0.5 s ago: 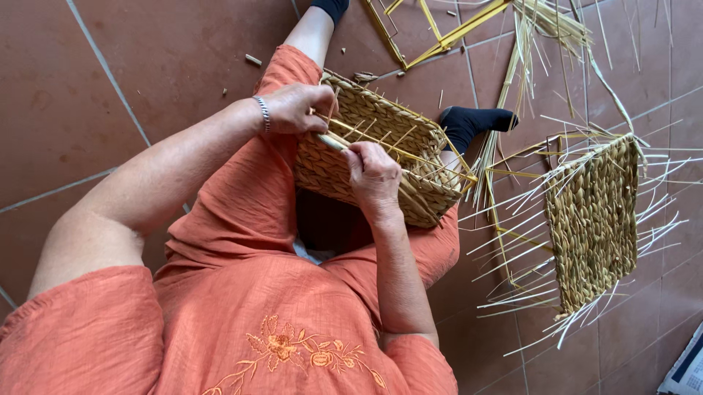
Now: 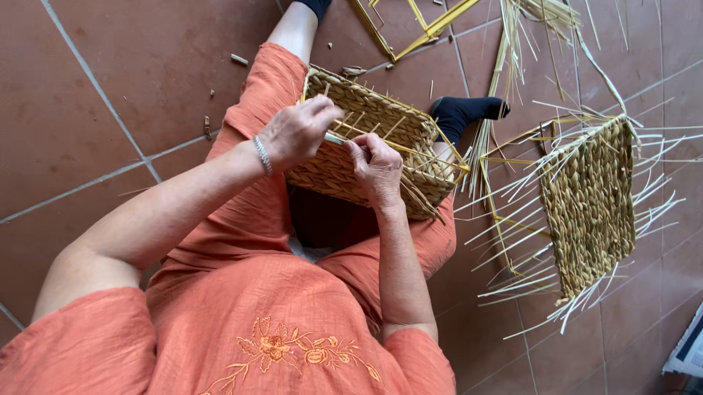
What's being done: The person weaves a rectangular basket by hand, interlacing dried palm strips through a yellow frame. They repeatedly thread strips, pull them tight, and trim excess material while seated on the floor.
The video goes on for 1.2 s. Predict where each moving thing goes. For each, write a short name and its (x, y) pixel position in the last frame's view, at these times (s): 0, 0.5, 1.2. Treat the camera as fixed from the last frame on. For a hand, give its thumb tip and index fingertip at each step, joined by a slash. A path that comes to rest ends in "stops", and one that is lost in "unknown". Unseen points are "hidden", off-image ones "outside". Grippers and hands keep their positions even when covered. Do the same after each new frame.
left hand: (319, 125)/(338, 104) (334, 152)/(328, 137) (325, 126)/(323, 121)
right hand: (348, 142)/(355, 142) (347, 133)/(351, 132) (343, 148)/(354, 157)

